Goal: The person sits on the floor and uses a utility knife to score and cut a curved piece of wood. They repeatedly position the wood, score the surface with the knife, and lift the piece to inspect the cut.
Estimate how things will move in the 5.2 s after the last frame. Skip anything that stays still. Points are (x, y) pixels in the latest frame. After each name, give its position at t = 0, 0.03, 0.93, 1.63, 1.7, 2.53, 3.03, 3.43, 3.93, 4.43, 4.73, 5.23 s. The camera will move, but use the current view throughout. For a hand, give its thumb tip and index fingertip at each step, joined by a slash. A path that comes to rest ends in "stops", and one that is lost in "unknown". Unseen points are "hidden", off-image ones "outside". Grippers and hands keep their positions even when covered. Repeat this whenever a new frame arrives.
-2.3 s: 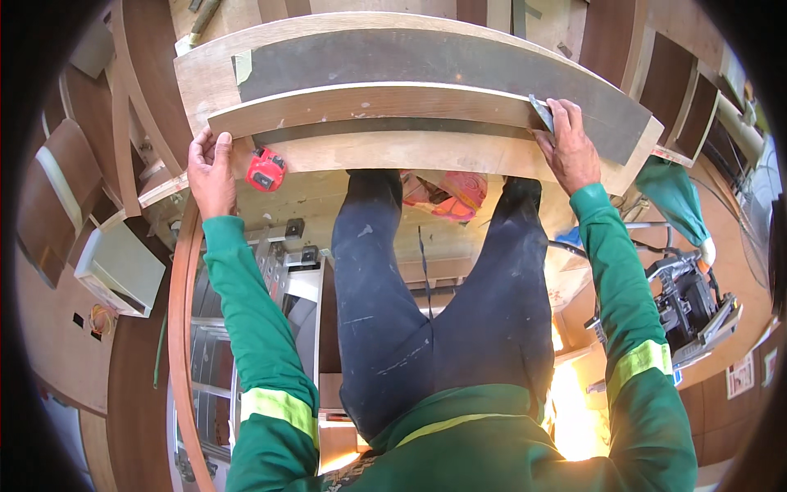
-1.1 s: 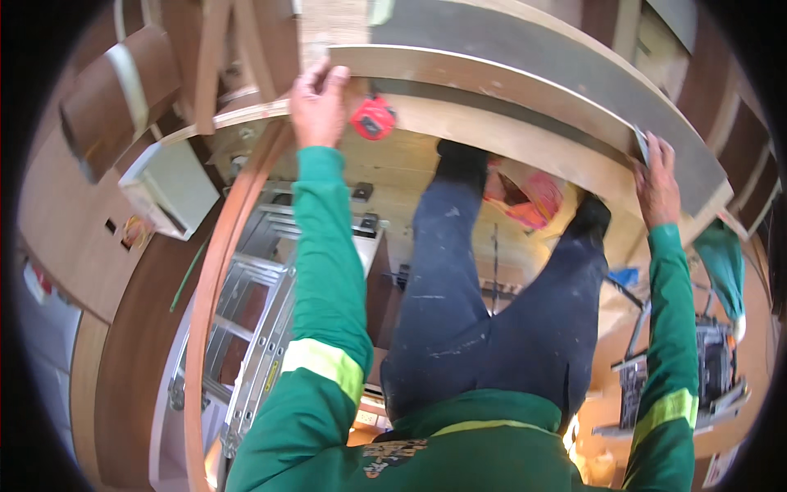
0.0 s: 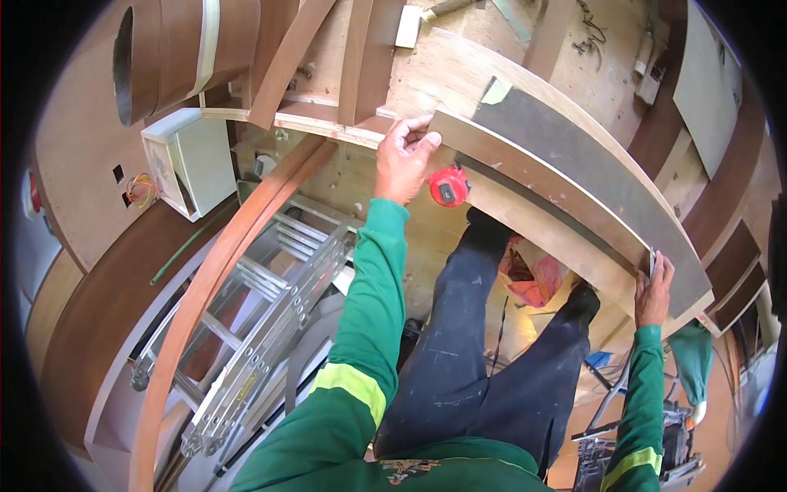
long brown wooden strip: (556, 187) (555, 185) (563, 170) (567, 187) (565, 188) (561, 185) (570, 179) (519, 168) (519, 168) (519, 168) (519, 168) (552, 215)
metal utility knife: (652, 263) (653, 263) (662, 264) (644, 251) (643, 251) (649, 252) (673, 235) (561, 96) (572, 99) (587, 96) (604, 108) (588, 114)
dark grey laminate sheet: (603, 178) (603, 178) (603, 178) (603, 178) (603, 178) (603, 178) (603, 178) (603, 178) (606, 169) (615, 167) (623, 182) (605, 192)
left hand: (437, 137)/(430, 120) (438, 137)/(431, 121) (443, 123)/(437, 106) (395, 111)/(384, 96) (393, 111)/(381, 96) (410, 118)/(397, 103) (520, 224)/(503, 199) (535, 217)/(510, 191) (531, 211)/(509, 190) (532, 204)/(486, 181) (495, 165)/(425, 143) (478, 188)/(469, 155)
right hand: (644, 272)/(660, 250) (644, 273)/(660, 251) (652, 270)/(666, 248) (635, 260)/(653, 241) (634, 261)/(653, 241) (636, 262)/(653, 240) (655, 243)/(668, 220) (546, 107)/(560, 92) (543, 118)/(568, 114) (563, 115)/(577, 114) (576, 127)/(586, 124) (562, 141)/(573, 132)

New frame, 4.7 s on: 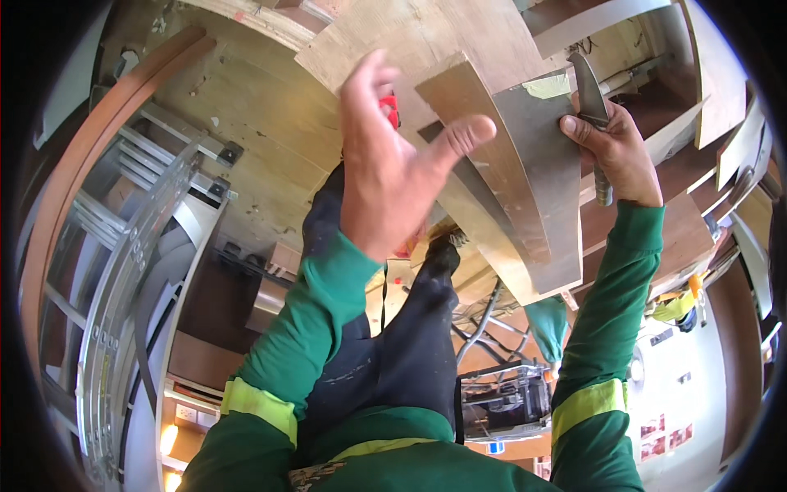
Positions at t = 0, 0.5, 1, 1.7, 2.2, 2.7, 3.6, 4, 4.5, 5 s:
long brown wooden strip: (502, 166) (510, 195) (515, 202) (508, 200) (509, 191) (501, 192) (498, 162) (492, 154) (490, 145) (489, 146)
metal utility knife: (595, 119) (566, 110) (532, 87) (549, 92) (530, 236) (512, 222) (509, 205) (559, 191) (566, 182) (565, 179)
dark grey laminate sheet: (550, 172) (530, 174) (523, 175) (541, 187) (586, 208) (586, 208) (586, 208) (586, 208) (554, 174) (546, 169)
left hand: (477, 120)/(388, 58) (456, 143)/(434, 92) (440, 138)/(417, 85) (412, 110)/(398, 61) (431, 90)/(416, 43) (420, 85)/(403, 45) (421, 42)/(398, 32) (426, 45)/(401, 29) (426, 41)/(402, 19) (423, 36)/(397, 13)
right hand: (560, 119)/(562, 118) (533, 121)/(536, 114) (507, 106)/(520, 93) (521, 99)/(525, 91) (508, 248)/(540, 222) (503, 232)/(526, 210) (501, 211)/(526, 190) (544, 191)/(568, 179) (547, 183)/(567, 179) (544, 183)/(564, 179)

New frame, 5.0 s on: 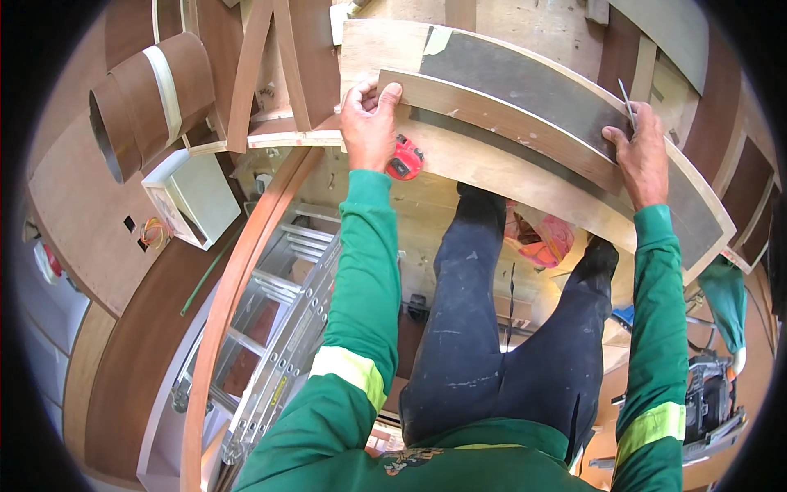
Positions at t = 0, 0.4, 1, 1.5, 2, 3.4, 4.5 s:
long brown wooden strip: (516, 125) (517, 126) (515, 126) (524, 128) (540, 136) stops
metal utility knife: (630, 108) (628, 109) (627, 106) (632, 109) (641, 193) (638, 187) (645, 191)
dark grey laminate sheet: (578, 111) (578, 112) (574, 113) (583, 113) (591, 124) stops
left hand: (399, 85)/(380, 81) (396, 87)/(377, 84) (397, 85)/(376, 84) (394, 82)/(379, 66) (367, 75)/(375, 45) (372, 72)/(377, 49) (378, 71)/(372, 63)
right hand: (613, 126)/(630, 109) (612, 127)/(629, 108) (611, 125)/(628, 107) (614, 127)/(634, 109) (640, 214)/(652, 190) stops

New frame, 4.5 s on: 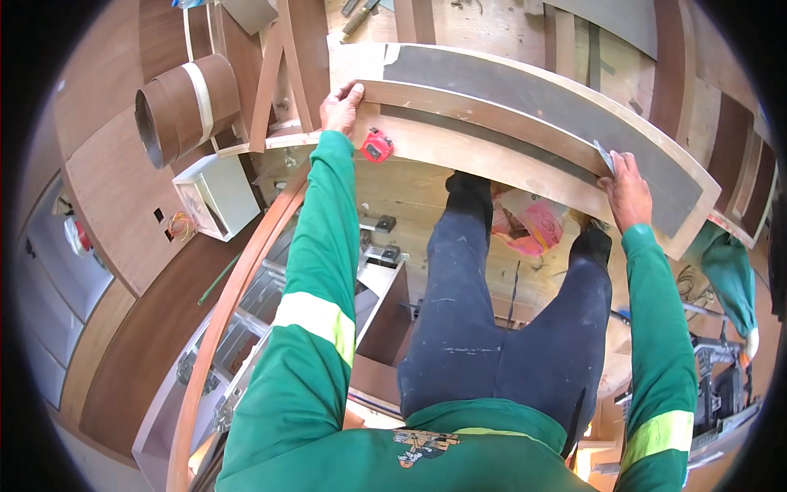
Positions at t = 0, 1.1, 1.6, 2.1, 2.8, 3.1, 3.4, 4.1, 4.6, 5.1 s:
long brown wooden strip: (492, 117) (498, 122) (504, 123) (506, 125) (513, 128) (514, 127) (513, 127) (510, 125) (495, 118) (490, 115)
left hand: (360, 85)/(357, 80) (420, 113)/(425, 71) (400, 112)/(420, 83) (401, 110)/(420, 82) (399, 111)/(417, 82) (399, 112)/(417, 82) (399, 111)/(418, 81) (399, 110)/(418, 81) (398, 109)/(420, 82) (379, 100)/(392, 76)

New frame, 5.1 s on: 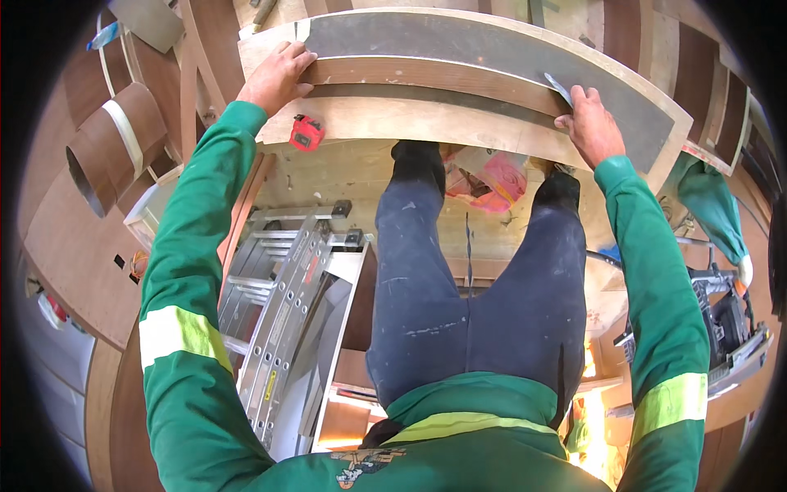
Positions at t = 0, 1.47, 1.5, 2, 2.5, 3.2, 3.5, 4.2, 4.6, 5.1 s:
long brown wooden strip: (428, 74) (423, 74) (422, 74) (433, 72) (406, 72) (417, 73) (448, 77) (447, 75) (423, 74) (432, 74)
metal utility knife: (561, 91) (564, 91) (564, 92) (572, 77) (325, 46) (332, 53) (394, 51) (548, 82) (327, 50) (332, 52)
left hand: (305, 84)/(314, 54) (358, 73)/(286, 79) (354, 71)/(283, 82) (385, 64)/(299, 72) (390, 76)/(307, 72) (385, 71)/(302, 68) (353, 73)/(289, 70) (378, 64)/(293, 69) (386, 71)/(305, 70) (385, 72)/(305, 67)
right hand: (564, 116)/(578, 104) (565, 120)/(579, 102) (563, 120)/(578, 101) (565, 104)/(577, 91) (344, 44)/(350, 35) (354, 52)/(343, 40) (346, 57)/(334, 38) (568, 82)/(567, 81) (350, 47)/(351, 39) (352, 48)/(351, 40)

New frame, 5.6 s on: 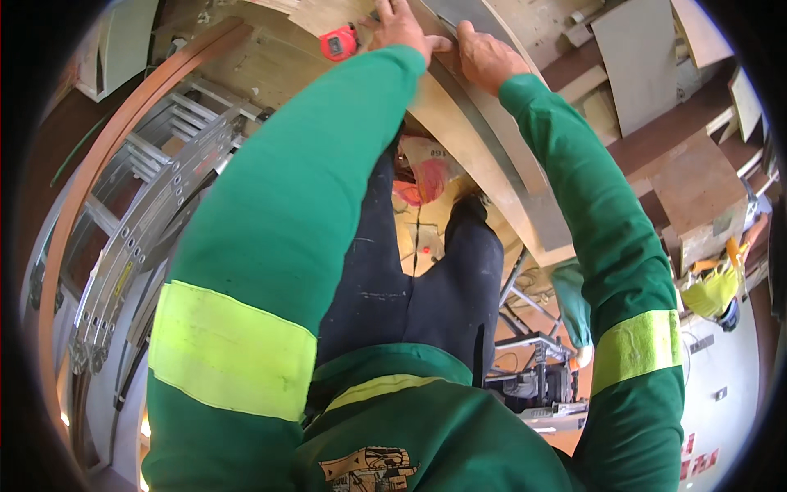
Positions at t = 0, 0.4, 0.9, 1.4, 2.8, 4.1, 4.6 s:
long brown wooden strip: (480, 105) (474, 94) (472, 91) (458, 76) (468, 94) outside outside
metal utility knife: (451, 27) (544, 177) (549, 34) (509, 72) (561, 179) (571, 80) (553, 30)
dark grey laminate sheet: (498, 37) (498, 37) (498, 37) (498, 37) (498, 37) (498, 37) (481, 72)
left hand: (437, 38)/outside (432, 41)/outside (445, 43)/outside (438, 43)/outside (426, 54)/outside unknown
right hand: (467, 44)/(471, 41) (552, 187)/(553, 182) (545, 48)/(551, 44) (515, 92)/(523, 93) (559, 196)/(564, 185) (565, 99)/(580, 91) (493, 58)/(517, 47)

